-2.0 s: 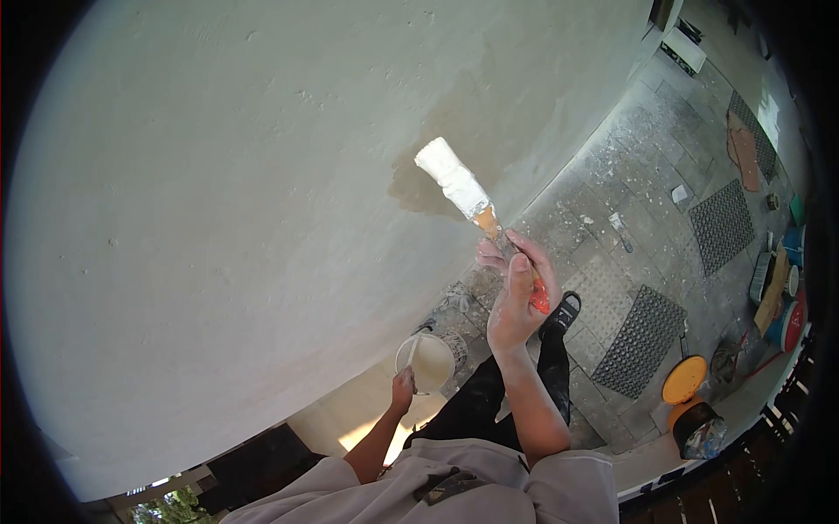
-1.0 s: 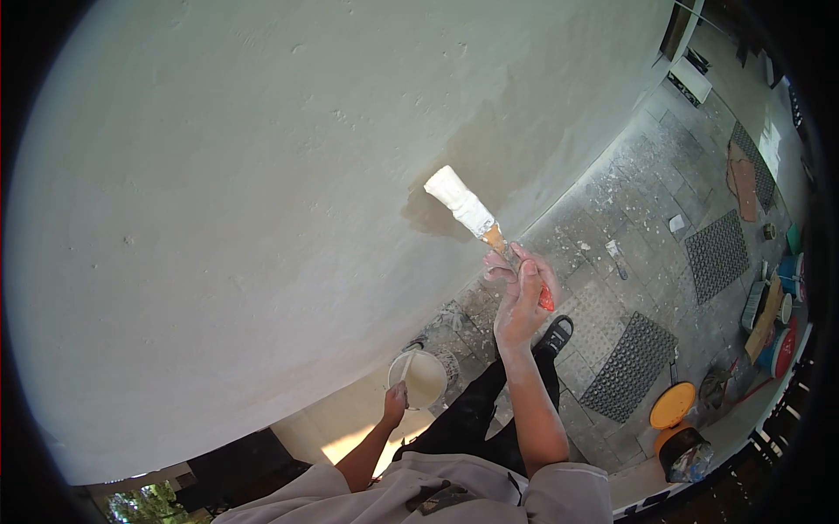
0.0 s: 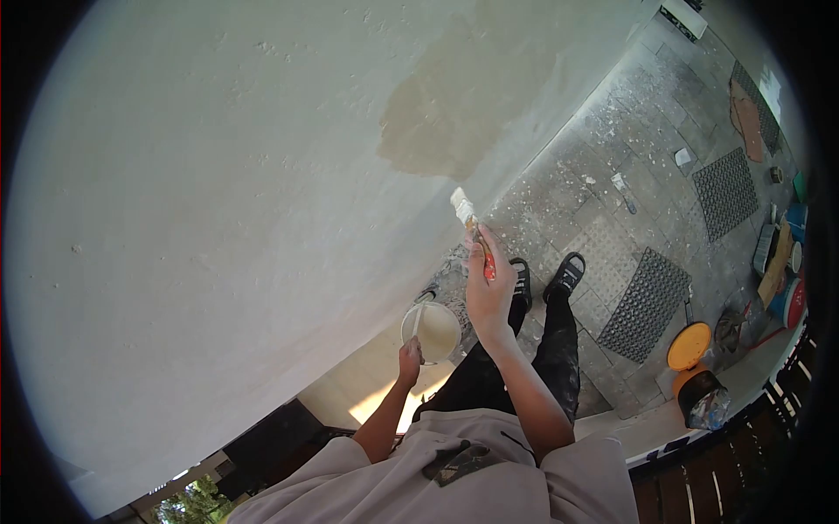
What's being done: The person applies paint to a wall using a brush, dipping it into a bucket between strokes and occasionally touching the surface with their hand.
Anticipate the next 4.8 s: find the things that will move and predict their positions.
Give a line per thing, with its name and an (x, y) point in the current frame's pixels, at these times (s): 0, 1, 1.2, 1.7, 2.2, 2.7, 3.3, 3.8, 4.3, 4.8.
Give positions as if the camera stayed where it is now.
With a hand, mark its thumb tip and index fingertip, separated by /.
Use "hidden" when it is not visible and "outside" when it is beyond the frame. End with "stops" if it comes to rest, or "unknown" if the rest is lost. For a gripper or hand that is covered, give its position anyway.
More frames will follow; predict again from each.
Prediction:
paintbrush with red-tipped handle: (472, 227) (483, 215) (480, 214) (477, 212) (477, 212) (475, 214) (466, 218) (453, 223) (471, 264) (487, 216)
white paint bucket: (430, 333) (428, 332) (428, 333) (428, 334) (428, 334) (430, 332) (433, 332) (427, 331) (428, 327) (434, 308)
left hand: (414, 337)/(418, 348) (410, 337)/(415, 349) (410, 338)/(415, 349) (411, 338)/(416, 350) (410, 339)/(415, 351) (414, 337)/(418, 349) (415, 336)/(419, 348) (415, 337)/(418, 349) (408, 331)/(415, 343) (406, 322)/(413, 334)
right hand: (475, 248)/(480, 231) (487, 221)/(487, 219) (484, 220)/(484, 217) (485, 220)/(480, 214) (489, 223)/(481, 215) (491, 226)/(482, 217) (484, 236)/(475, 222) (474, 247)/(463, 228) (517, 279)/(492, 268) (497, 224)/(493, 218)

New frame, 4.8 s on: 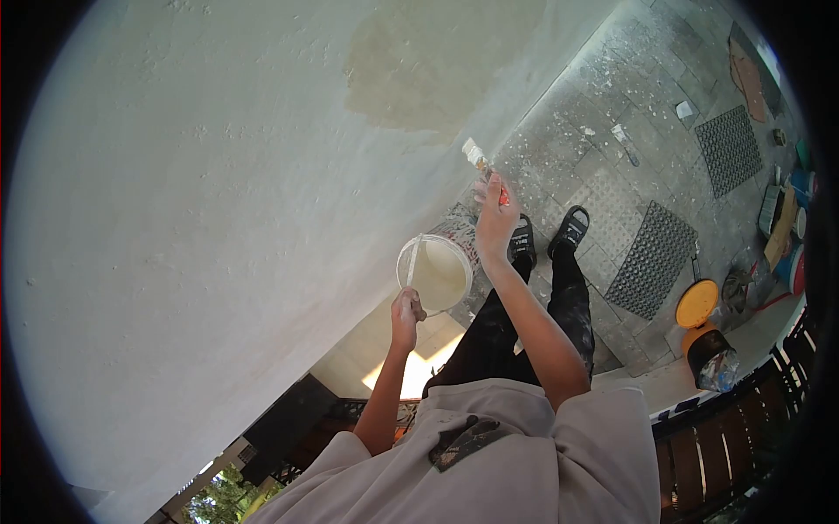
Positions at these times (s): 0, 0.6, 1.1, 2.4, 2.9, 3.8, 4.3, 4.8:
paintbrush with red-tipped handle: (484, 168) (462, 177) (443, 216) (455, 255) (453, 234) (495, 243) (507, 211) (479, 167)
white paint bucket: (434, 272) (432, 302) (428, 308) (447, 268) (442, 261) (436, 257) (438, 256) (444, 273)
left hand: (405, 289)/(414, 302) (416, 308)/(421, 320) (410, 313)/(415, 324) (417, 271)/(437, 288) (411, 266)/(433, 282) (407, 260)/(427, 277) (406, 261)/(426, 280) (420, 279)/(432, 293)
right hand: (496, 176)/(491, 171) (486, 203)/(480, 185) (475, 236)/(463, 221) (450, 261)/(462, 258) (438, 259)/(446, 255) (531, 227)/(518, 234) (547, 206)/(525, 209) (510, 183)/(498, 177)

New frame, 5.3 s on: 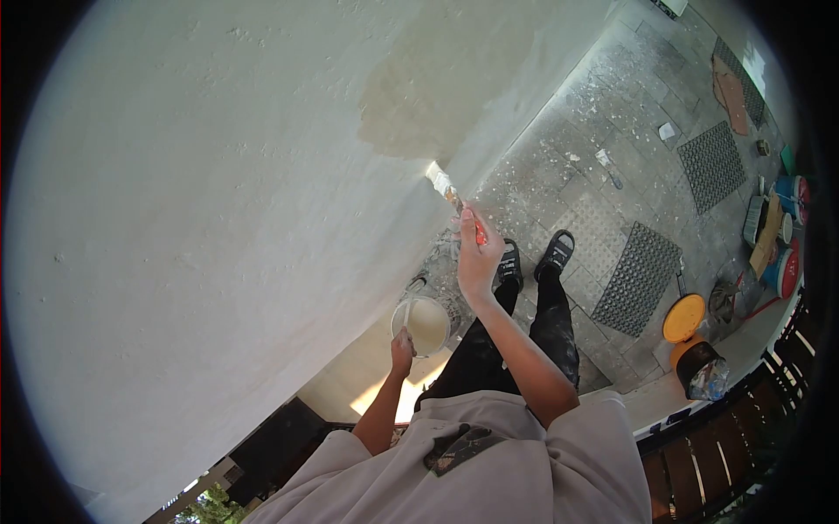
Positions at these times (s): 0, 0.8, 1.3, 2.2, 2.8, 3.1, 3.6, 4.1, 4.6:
paintbrush with red-tipped handle: (452, 196) (457, 196) (464, 197) (492, 267) (450, 406) (459, 356) (485, 421) (526, 358) (516, 297)
white paint bucket: (421, 326) (424, 314) (422, 324) (409, 337) (412, 436) (438, 480) (429, 498) (426, 497) (440, 413)
left hand: (403, 328)/(409, 340) (406, 319)/(414, 332) (406, 326)/(412, 338) (388, 337)/(399, 350) (340, 423)/(406, 424) (366, 472)/(432, 453) (359, 494)/(429, 476) (347, 493)/(411, 479) (367, 416)/(412, 413)
right hand: (467, 214)/(465, 203) (491, 211)/(477, 204) (487, 215)/(479, 205) (543, 272)/(520, 264) (465, 416)/(462, 394) (463, 371)/(459, 360) (498, 425)/(498, 400) (575, 347)/(555, 335) (572, 290)/(548, 286)

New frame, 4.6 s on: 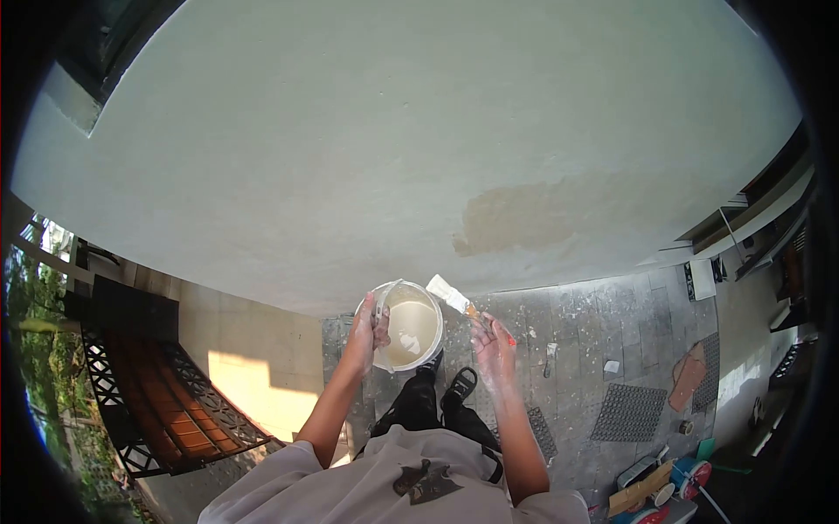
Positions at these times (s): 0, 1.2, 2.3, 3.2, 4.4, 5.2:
paintbrush with red-tipped handle: (471, 310) (466, 252) (456, 266) (471, 247) (464, 271) (455, 275)
white paint bucket: (400, 326) (387, 347) (379, 362) (376, 369) stops
left hand: (367, 295)/(385, 316) (373, 342)/(378, 354) (368, 357)/(370, 369) (365, 364)/(368, 378) stops
right hand: (496, 325)/(486, 318) (474, 275)/(474, 265) (457, 283)/(461, 279) (477, 272)/(481, 263) (464, 282)/(470, 276) (459, 283)/(461, 279)

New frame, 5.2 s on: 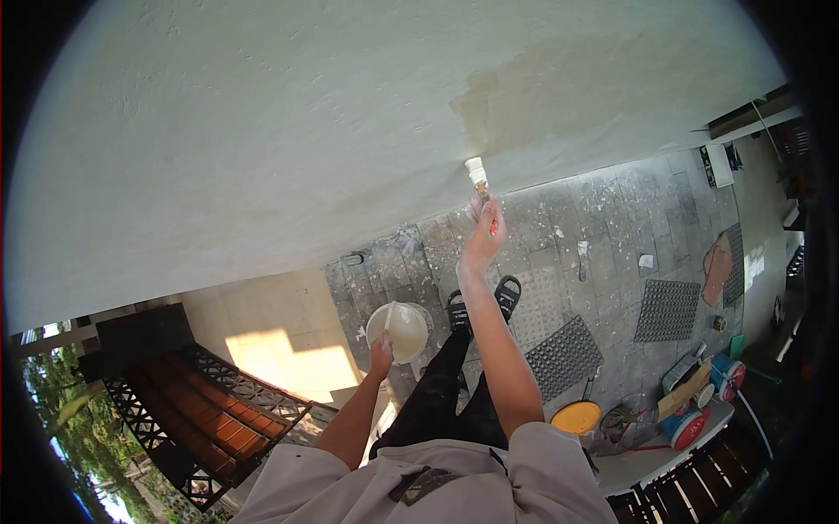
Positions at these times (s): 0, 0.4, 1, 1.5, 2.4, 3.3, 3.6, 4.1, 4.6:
paintbrush with red-tipped handle: (482, 191) (488, 189) (483, 189) (480, 194) (482, 193) (489, 183) (494, 181) (495, 172) (489, 245)
right hand: (493, 204)/(491, 195) (495, 209)/(495, 198) (493, 206)/(493, 196) (489, 208)/(490, 201) (489, 205)/(490, 198) (502, 203)/(501, 191) (503, 202)/(504, 188) (517, 205)/(512, 186) (516, 263)/(509, 252)

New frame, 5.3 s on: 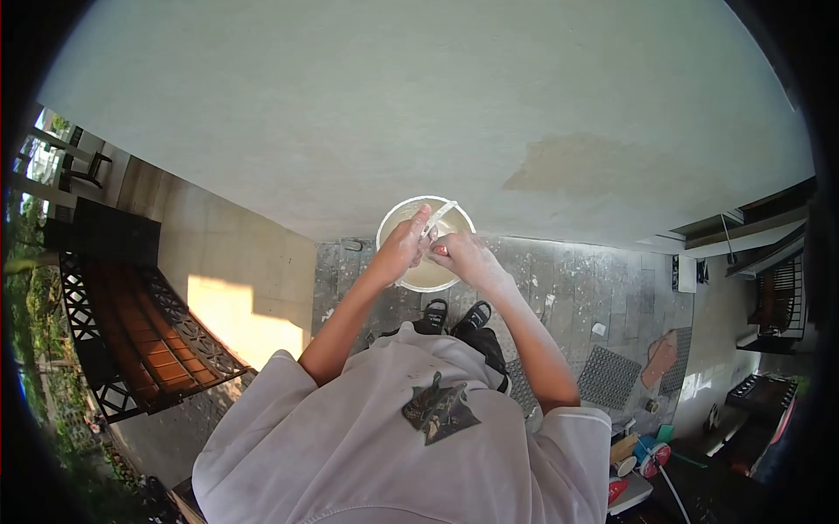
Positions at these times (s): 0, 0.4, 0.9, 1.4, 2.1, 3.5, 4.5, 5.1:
paintbrush with red-tipped handle: (439, 246) (431, 248) (477, 260) (531, 282) (577, 284) (539, 184) (531, 166) (527, 178)
white paint bucket: (426, 244) (412, 261) (419, 261) (486, 272) (542, 291) (447, 274) (401, 330) (410, 313)
left hand: (422, 208)/(432, 241) (415, 214)/(427, 249) (423, 216)/(434, 251) (483, 224)/(490, 259) (530, 253)/(535, 279) (434, 272)/(442, 284) (391, 325)/(397, 339) (403, 311)/(406, 325)
right hand: (436, 259)/(444, 251) (413, 272)/(418, 258) (498, 259)/(493, 256) (555, 286)/(542, 282) (598, 284)/(584, 282) (545, 191)/(543, 182) (536, 176)/(534, 163) (529, 186)/(529, 177)

